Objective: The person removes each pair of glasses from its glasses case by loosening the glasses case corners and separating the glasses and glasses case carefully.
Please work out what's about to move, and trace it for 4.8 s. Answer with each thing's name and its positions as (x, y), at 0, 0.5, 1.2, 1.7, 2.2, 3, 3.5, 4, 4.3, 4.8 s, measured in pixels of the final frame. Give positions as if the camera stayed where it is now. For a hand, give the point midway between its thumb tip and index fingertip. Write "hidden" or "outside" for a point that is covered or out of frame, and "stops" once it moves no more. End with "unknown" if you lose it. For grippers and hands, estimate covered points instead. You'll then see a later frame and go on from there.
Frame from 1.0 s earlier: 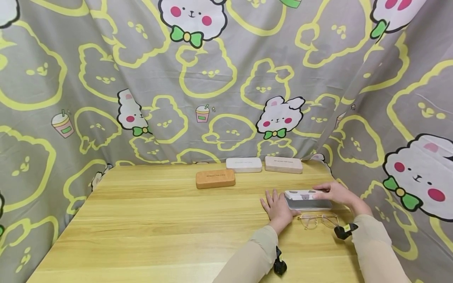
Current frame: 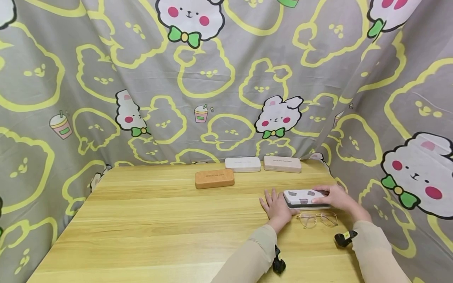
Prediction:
white glasses case with gray bear pattern: (306, 200) (307, 200) (307, 201) (304, 201) (303, 201) (303, 200) (297, 193) stops
left hand: (293, 203) (293, 203) (293, 203) (293, 204) (293, 205) (292, 204) (283, 195) (276, 186) (273, 177) (266, 162)
right hand: (314, 196) (314, 197) (313, 198) (313, 199) (313, 200) (313, 198) (312, 190) (308, 178) (306, 169) (302, 159)

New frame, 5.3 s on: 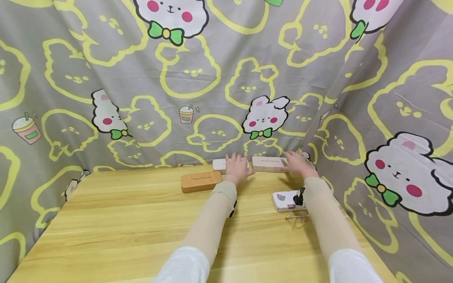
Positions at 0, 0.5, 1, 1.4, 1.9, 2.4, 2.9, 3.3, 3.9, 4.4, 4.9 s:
pale pink glasses case: (270, 164) (268, 164) (268, 164) (267, 165) (267, 167) (267, 166) (267, 166) (268, 165) (266, 167) (262, 172) (256, 179)
right hand: (282, 161) (275, 163) (277, 164) (277, 165) (277, 167) (277, 167) (279, 165) (279, 165) (278, 167) (274, 173) (267, 180)

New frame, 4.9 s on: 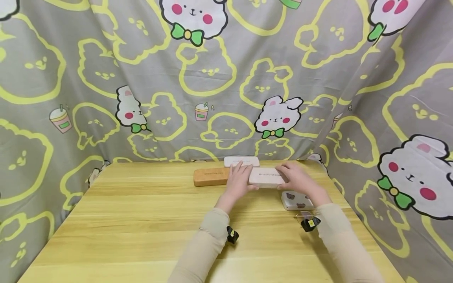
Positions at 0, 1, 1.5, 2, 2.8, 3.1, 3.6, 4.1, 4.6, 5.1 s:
pale pink glasses case: (267, 177) (261, 189) (260, 193) (261, 196) stops
left hand: (256, 177) (249, 190) (247, 193) (248, 197) (248, 200) (248, 199) (248, 197) (246, 197) (247, 200) (248, 200)
right hand: (278, 178) (270, 190) (269, 194) (269, 198) (269, 199) (269, 199) (269, 198) (266, 196) (263, 199) (262, 200)

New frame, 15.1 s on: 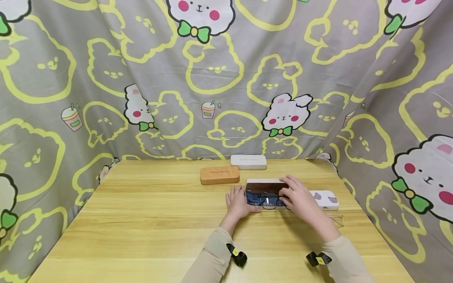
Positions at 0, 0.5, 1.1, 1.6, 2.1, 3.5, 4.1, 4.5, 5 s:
black-framed glasses: (275, 201) (276, 207) (274, 214) (274, 216) stops
right hand: (281, 199) (282, 204) (278, 210) (277, 213) (277, 214) (277, 213) (282, 206) (280, 202) (277, 194)

